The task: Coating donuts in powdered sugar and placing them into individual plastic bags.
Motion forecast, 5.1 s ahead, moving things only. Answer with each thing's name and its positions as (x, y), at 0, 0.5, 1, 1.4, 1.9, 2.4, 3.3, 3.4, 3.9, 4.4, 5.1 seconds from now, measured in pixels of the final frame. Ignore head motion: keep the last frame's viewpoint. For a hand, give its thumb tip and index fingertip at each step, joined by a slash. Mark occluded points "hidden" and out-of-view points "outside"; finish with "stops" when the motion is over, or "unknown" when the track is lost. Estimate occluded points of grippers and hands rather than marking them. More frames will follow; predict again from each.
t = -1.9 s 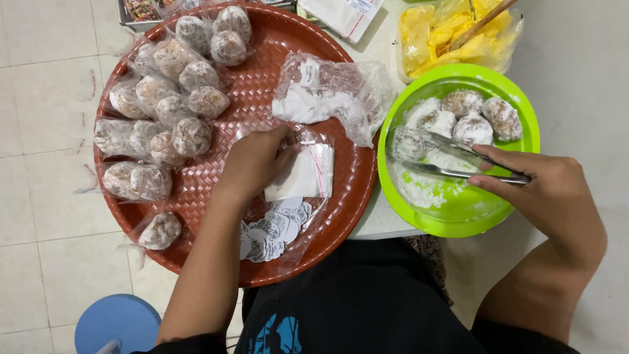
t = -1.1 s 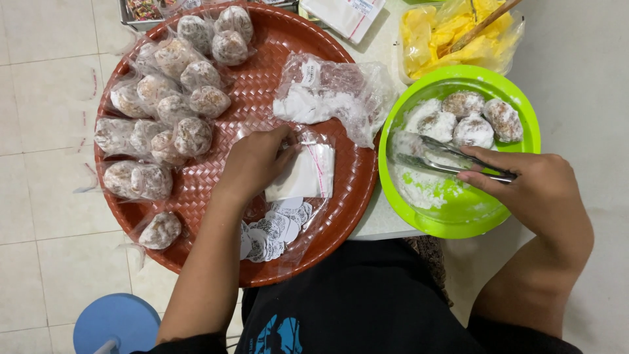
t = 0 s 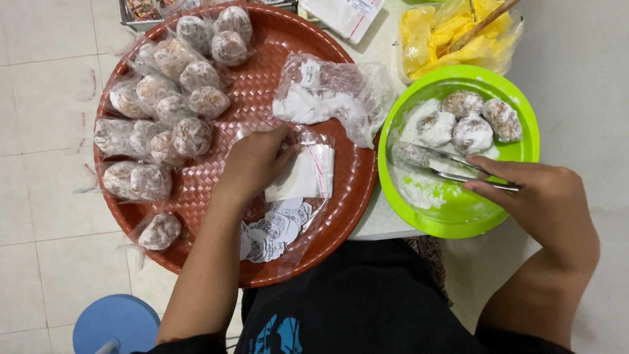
metal tongs with black handle: (460, 168) (478, 175) (473, 178) (488, 173) (499, 174) (494, 175) (492, 149) (496, 144) (482, 124) (488, 135) (487, 133)
sugar-coated donut: (408, 156) (422, 164) (410, 155) stops
small clear plastic bag: (302, 171) (302, 171) (302, 171) (302, 171) (302, 171) (302, 171) (300, 170) (299, 170) (307, 161) (310, 158) (308, 151)
left hand: (296, 149)/(288, 151) (296, 149)/(288, 151) (295, 150)/(288, 150) (296, 150)/(288, 150) (295, 148)/(290, 149) (288, 168)/(272, 124) (256, 154)/(278, 131) (268, 152)/(280, 133) (299, 158)/(303, 132) (306, 174)/(304, 146) (305, 139)/(299, 120)
right hand: (472, 188)/(473, 161) (492, 192)/(491, 168) (487, 199)/(487, 165) (499, 198)/(504, 159) (511, 183)/(513, 165) (503, 185)/(504, 168) (518, 172)/(511, 148) (517, 166)/(514, 140) (491, 133)/(496, 116) (494, 144)/(503, 126) (489, 148)/(503, 122)

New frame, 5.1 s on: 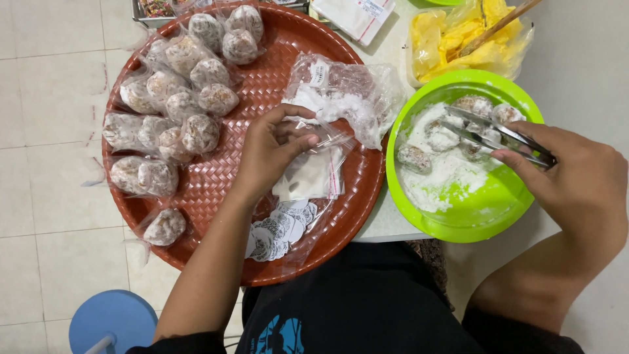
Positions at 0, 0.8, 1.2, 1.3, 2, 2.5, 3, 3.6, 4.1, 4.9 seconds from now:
metal tongs with black handle: (496, 137) (489, 150) (487, 147) (487, 147) (489, 147) (494, 155) (495, 154) (470, 176) (478, 154) (465, 141)
sugar-coated donut: (414, 159) (414, 159) (414, 159) (414, 159) (414, 159) (414, 159) (414, 159) (414, 159) (417, 142) (417, 144)
left hand: (314, 139)/(309, 119) (323, 153)/(320, 159) (332, 163)/(324, 158) (330, 157)/(325, 158) (317, 149)/(317, 147) (314, 136)/(310, 134) stops
right hand: (498, 153)/(513, 127) (493, 163)/(503, 139) (491, 164)/(504, 136) (492, 165)/(503, 137) (489, 166)/(500, 134) (499, 164)/(507, 146) (501, 160)/(508, 146) (476, 191)/(486, 160) (494, 161)/(502, 148) (472, 151)/(482, 136)

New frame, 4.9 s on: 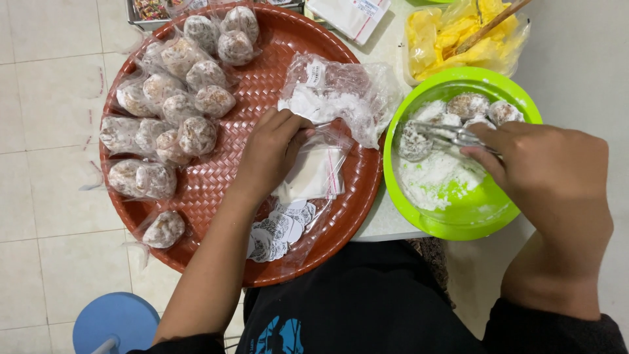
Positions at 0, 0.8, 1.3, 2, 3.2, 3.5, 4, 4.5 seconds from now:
metal tongs with black handle: (462, 138) (454, 174) (459, 145) (460, 136) (457, 167) (458, 167) (460, 160) (460, 160)
sugar-coated donut: (414, 142) (415, 139) (414, 140) (415, 139) (412, 164) stops
right hand: (469, 148)/(479, 133) (451, 187)/(454, 162) (467, 162)/(478, 129) (464, 147)/(468, 123) (464, 189)/(463, 154) (462, 189)/(462, 156) (463, 182)/(468, 148) (464, 181)/(462, 147)

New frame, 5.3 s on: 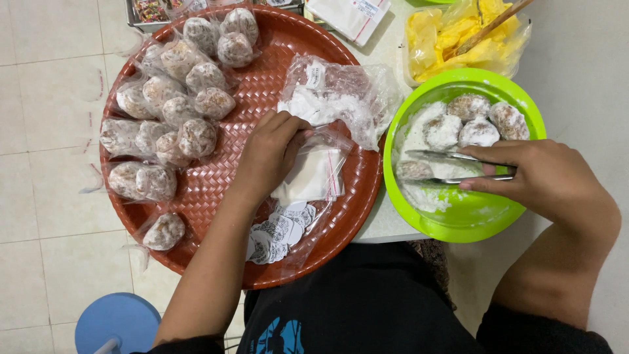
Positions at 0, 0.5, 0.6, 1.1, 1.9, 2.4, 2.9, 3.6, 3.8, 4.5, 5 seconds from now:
metal tongs with black handle: (460, 168) (461, 165) (460, 168) (459, 166) (460, 167) (504, 136) (502, 135) (504, 134) (512, 141) (478, 124) (470, 136)
sugar-coated donut: (413, 171) (414, 164) (413, 165) (413, 166) (413, 165) (452, 120) (453, 119) (414, 127) (414, 127) (414, 127) (415, 140)
right hand: (465, 188)/(459, 155) (467, 183)/(467, 153) (465, 187)/(461, 155) (464, 185)/(460, 155) (467, 181)/(464, 156) (512, 155)/(520, 122) (509, 152)/(517, 120) (506, 155)/(518, 121) (516, 150)/(520, 132) (483, 142)/(480, 99) (475, 154)/(471, 120)

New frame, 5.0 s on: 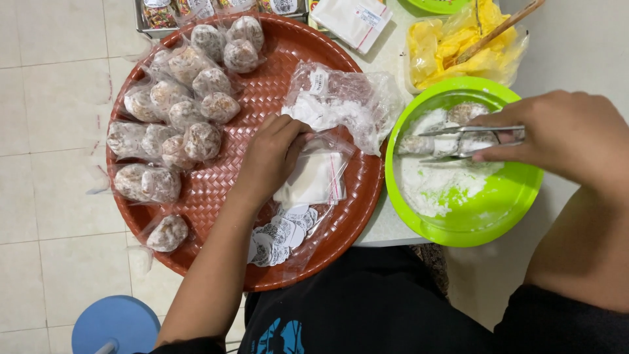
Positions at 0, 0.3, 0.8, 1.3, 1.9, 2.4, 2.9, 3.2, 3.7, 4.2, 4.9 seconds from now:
metal tongs with black handle: (470, 143) (463, 148) (474, 158) (469, 169) (522, 197) (494, 201) (485, 191) (509, 182) (500, 199) (545, 177) (534, 170)
sugar-coated donut: (416, 146) (415, 145) (436, 134) (420, 160) (444, 195) (442, 195) (427, 192) (443, 172) (437, 195) (467, 164) (455, 170)
small clear plastic bag: (320, 157) (320, 158) (320, 158) (320, 159) (321, 158) (320, 159) (321, 158) (320, 158) (320, 159) (354, 170) (416, 165)
left hand: (310, 138)/(307, 137) (311, 139)/(310, 136) (310, 140)/(309, 137) (312, 142)/(309, 138) (312, 142)/(310, 139) (312, 140)/(311, 139) (312, 140)/(309, 137) (310, 140)/(308, 137) (310, 140)/(309, 136) (360, 153)/(354, 146) (420, 142)/(422, 144)
right hand: (475, 160)/(471, 127) (468, 163)/(468, 136) (479, 166)/(499, 140) (478, 182)/(482, 150) (528, 222)/(534, 174) (486, 208)/(497, 198) (493, 199)/(482, 192) (512, 194)/(510, 171) (512, 216)/(501, 184) (558, 194)/(542, 161) (545, 180)/(527, 158)

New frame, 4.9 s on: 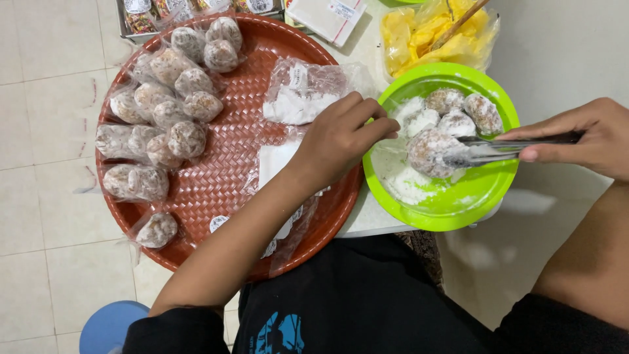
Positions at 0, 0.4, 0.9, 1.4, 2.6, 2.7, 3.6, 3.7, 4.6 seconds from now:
metal tongs with black handle: (509, 148) (498, 148) (496, 147) (497, 139) (507, 144) (506, 144) stops
sugar-coated donut: (433, 153) (430, 153) (430, 150) (434, 136) (436, 148) (435, 149) (437, 146) stops
small clear plastic bag: (387, 148) (392, 153) (393, 153) (393, 146) (393, 143) (392, 143) (398, 140) (398, 141) (406, 133)
left hand: (390, 125)/(391, 125) (394, 126)/(402, 132) (397, 129)/(403, 134) (399, 137)/(402, 82) (404, 140)/(423, 105) (406, 139)/(426, 104) (416, 134)/(421, 82) (416, 138)/(423, 84) (423, 146)/(430, 90)
right hand: (519, 157)/(502, 137) (513, 155)/(490, 140) (512, 153)/(491, 139) (514, 145)/(498, 133) (519, 155)/(500, 130) (518, 156)/(499, 131) (518, 155)/(498, 130) stops

